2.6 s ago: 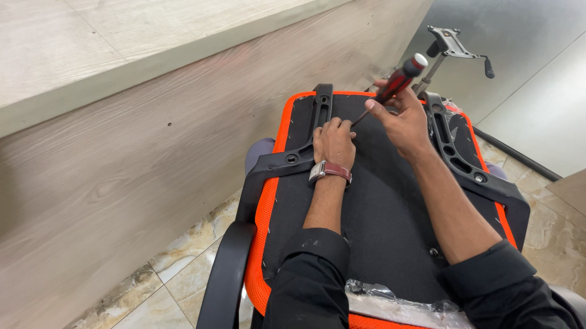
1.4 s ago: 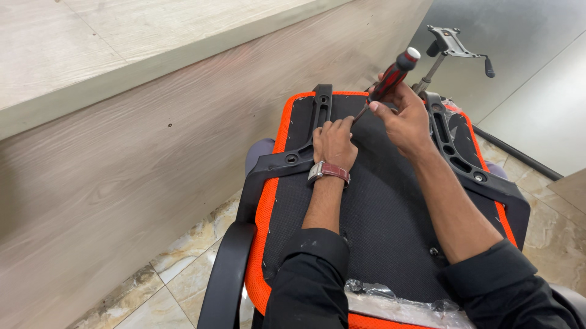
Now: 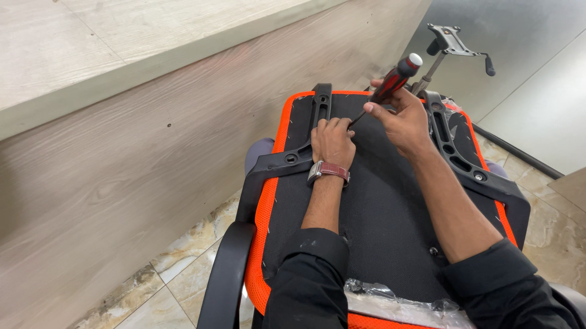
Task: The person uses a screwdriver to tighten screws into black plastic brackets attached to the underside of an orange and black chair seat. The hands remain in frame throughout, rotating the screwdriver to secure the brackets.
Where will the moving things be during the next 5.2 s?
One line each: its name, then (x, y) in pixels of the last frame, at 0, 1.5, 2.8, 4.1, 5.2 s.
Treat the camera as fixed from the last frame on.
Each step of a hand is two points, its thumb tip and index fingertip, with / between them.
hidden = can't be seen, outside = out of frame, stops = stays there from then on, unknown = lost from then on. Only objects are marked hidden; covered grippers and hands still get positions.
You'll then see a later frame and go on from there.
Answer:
red and black screwdriver: (389, 86) (392, 84) (391, 84) (400, 91) (404, 90)
left hand: (350, 130)/(349, 124) (349, 134)/(348, 127) (353, 131)/(347, 127) (354, 126)/(355, 117) (360, 122)/(359, 118)
right hand: (366, 108)/(373, 85) (370, 105)/(382, 76) (365, 105)/(376, 81) (379, 110)/(396, 75) (382, 108)/(391, 83)

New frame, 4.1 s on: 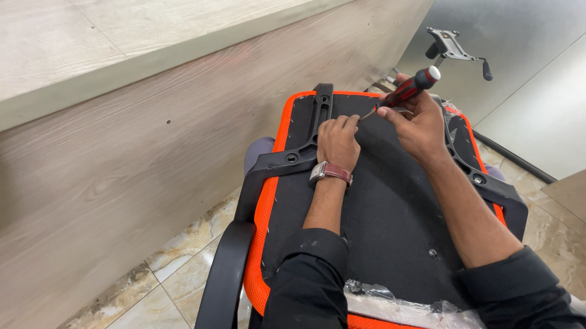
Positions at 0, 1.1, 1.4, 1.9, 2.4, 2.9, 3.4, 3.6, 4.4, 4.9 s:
red and black screwdriver: (402, 93) (405, 92) (406, 94) (399, 91) (386, 89) (391, 91) stops
right hand: (381, 112)/(398, 77) (384, 110)/(393, 85) (379, 110)/(390, 87) (374, 111)/(387, 82) (367, 111)/(374, 85) (368, 108)/(378, 86) (368, 106)/(378, 86) (375, 105)/(384, 80) (375, 104)/(387, 75) (372, 110)/(383, 76)

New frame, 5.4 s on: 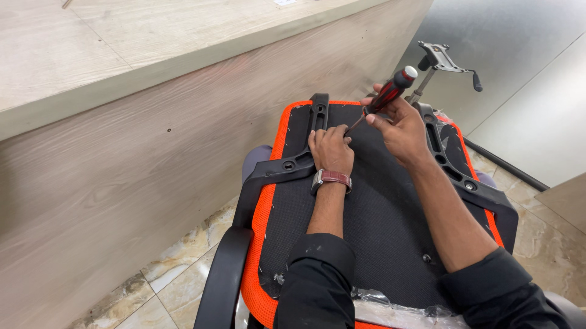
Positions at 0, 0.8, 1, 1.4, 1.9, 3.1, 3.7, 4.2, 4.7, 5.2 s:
right hand: (367, 118)/(376, 87) (374, 115)/(384, 88) (368, 117)/(377, 92) (365, 118)/(376, 91) (363, 117)/(373, 94) (362, 120)/(370, 94) (364, 119)/(374, 91) (358, 123)/(364, 97) (364, 118)/(375, 92) (362, 121)/(370, 94)

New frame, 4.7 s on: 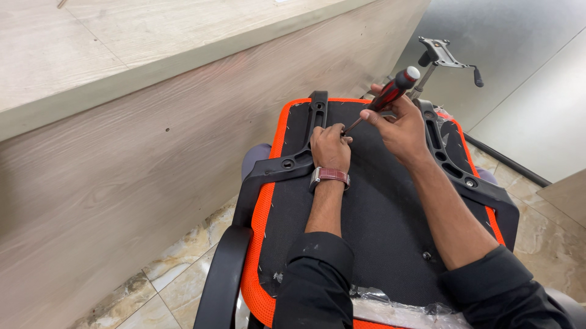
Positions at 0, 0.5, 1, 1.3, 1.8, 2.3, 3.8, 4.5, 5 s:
red and black screwdriver: (385, 97) (380, 96) (379, 92) (364, 105) (390, 94) (387, 96) (396, 93) (406, 80) (395, 87)
left hand: (345, 136)/(343, 129) (345, 137)/(342, 128) (346, 135)/(344, 127) (353, 134)/(346, 131) (347, 138)/(346, 131) (346, 136)/(343, 133) (354, 128)/(347, 127) (359, 126)/(358, 120) (354, 132)/(352, 121)
right hand: (363, 115)/(374, 89) (361, 118)/(369, 90) (366, 115)/(371, 84) (353, 121)/(359, 103) (371, 112)/(384, 83) (371, 114)/(382, 82) (373, 108)/(386, 82) (381, 99)/(394, 74) (372, 107)/(385, 78)

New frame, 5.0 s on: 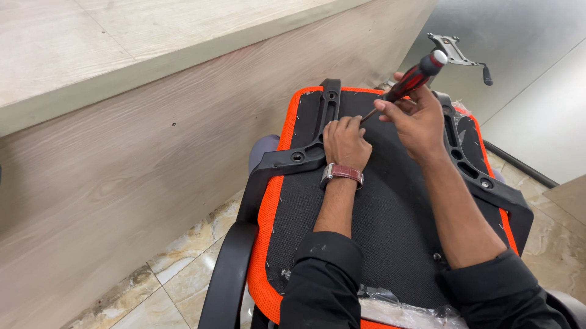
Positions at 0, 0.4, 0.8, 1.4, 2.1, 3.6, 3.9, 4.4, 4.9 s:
red and black screwdriver: (406, 85) (406, 91) (412, 87) (408, 89) (409, 88) (404, 109) (405, 104) (402, 110) (399, 107)
right hand: (381, 105)/(395, 76) (386, 108)/(399, 69) (386, 101)/(399, 77) (383, 107)/(393, 79) (388, 106)/(396, 80) (387, 121)/(382, 91) (385, 122)/(383, 94) (378, 125)/(378, 99) (379, 126)/(378, 100)

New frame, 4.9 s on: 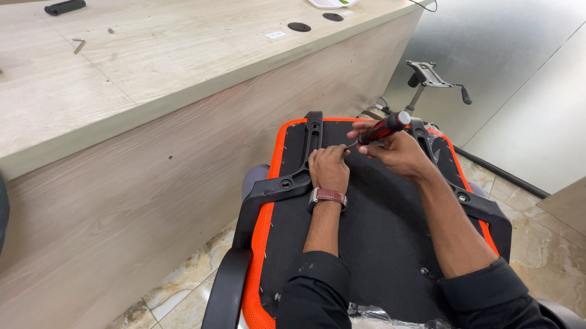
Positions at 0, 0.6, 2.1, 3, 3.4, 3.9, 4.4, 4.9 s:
red and black screwdriver: (377, 132) (383, 132) (384, 121) (380, 120) (380, 122) (385, 123) stops
right hand: (361, 149)/(358, 126) (364, 147)/(361, 133) (366, 138)/(367, 123) (357, 136)/(365, 126) (357, 138)/(362, 127) (368, 140)/(367, 121) (363, 138)/(366, 126) (365, 135)/(370, 124)

